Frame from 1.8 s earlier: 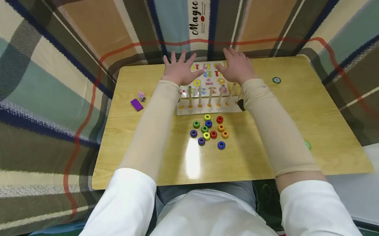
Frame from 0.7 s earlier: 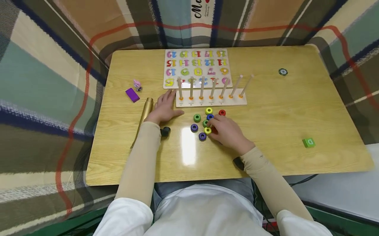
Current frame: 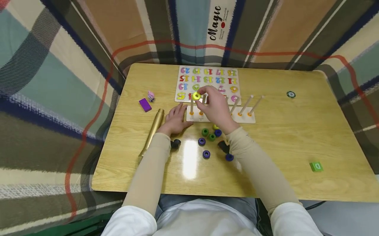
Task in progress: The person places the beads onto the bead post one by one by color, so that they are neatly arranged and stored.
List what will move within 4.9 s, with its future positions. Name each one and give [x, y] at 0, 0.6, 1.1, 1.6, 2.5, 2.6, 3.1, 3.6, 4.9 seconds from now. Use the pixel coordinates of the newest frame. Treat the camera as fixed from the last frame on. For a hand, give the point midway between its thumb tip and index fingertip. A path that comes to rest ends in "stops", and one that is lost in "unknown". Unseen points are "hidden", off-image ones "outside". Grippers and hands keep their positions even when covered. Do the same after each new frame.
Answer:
yellow ring bead: [197, 96] [192, 114] stops
yellow ring bead: [216, 127] [216, 127] [217, 128] [199, 98] [193, 111] stops
green ring bead: [205, 132] [205, 132] [205, 132] [205, 132] [206, 133] [206, 133] [210, 118] [206, 96] [203, 115]
green ring bead: [211, 136] [211, 136] [211, 136] [211, 136] [211, 136] [211, 136] [211, 136] [211, 136] [215, 118]
right hand: [194, 100] [205, 103] [212, 129] [194, 99] [199, 127] [200, 131] [205, 117] [202, 95] [208, 117]

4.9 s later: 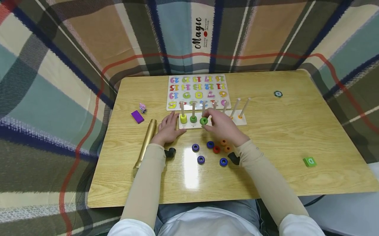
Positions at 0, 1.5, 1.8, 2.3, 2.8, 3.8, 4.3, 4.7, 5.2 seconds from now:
green ring bead: [204, 121] [194, 116] stops
purple ring bead: [195, 147] [195, 147] [195, 147] [204, 124] [206, 99] [203, 118] stops
purple ring bead: [201, 160] [201, 160] [201, 160] [201, 160] [201, 160] [201, 160] [202, 147] [208, 106] [204, 100]
right hand: [198, 121] [191, 114] [190, 144] [199, 126] [200, 99] [197, 146] [197, 147] [203, 107] [200, 100]

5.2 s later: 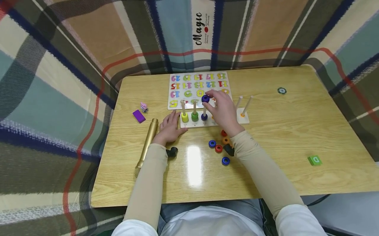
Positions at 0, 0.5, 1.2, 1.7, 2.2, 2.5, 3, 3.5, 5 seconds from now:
purple ring bead: [205, 99] [205, 114] stops
red ring bead: [224, 133] [224, 133] [231, 116] [218, 97] [215, 116] stops
red ring bead: [219, 149] [219, 149] [219, 149] [219, 149] [219, 149] [219, 149] [220, 136] [219, 99] [216, 113]
orange ring bead: [226, 141] [226, 141] [226, 141] [226, 141] [226, 141] [226, 141] [226, 141] [226, 141] [230, 131]
right hand: [201, 98] [213, 113] [226, 117] [214, 98] [217, 109] [213, 142] [215, 135] [213, 99] [225, 130]

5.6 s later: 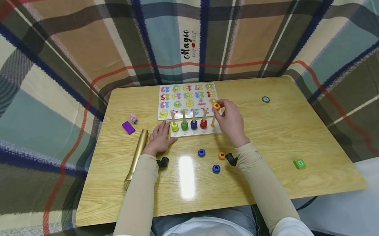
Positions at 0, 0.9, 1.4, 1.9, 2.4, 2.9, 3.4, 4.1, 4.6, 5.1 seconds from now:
orange ring bead: [217, 106] [215, 122] stops
orange ring bead: [221, 155] [225, 153] [224, 126] [218, 104] [215, 119] stops
blue ring bead: [201, 153] [201, 153] [201, 153] [201, 153] [201, 153] [205, 150] [233, 108] [229, 104] [224, 120] [224, 120]
right hand: [212, 106] [218, 147] [219, 126] [215, 105] [210, 117] [202, 148] [229, 109] [227, 103] [219, 130] [215, 165]

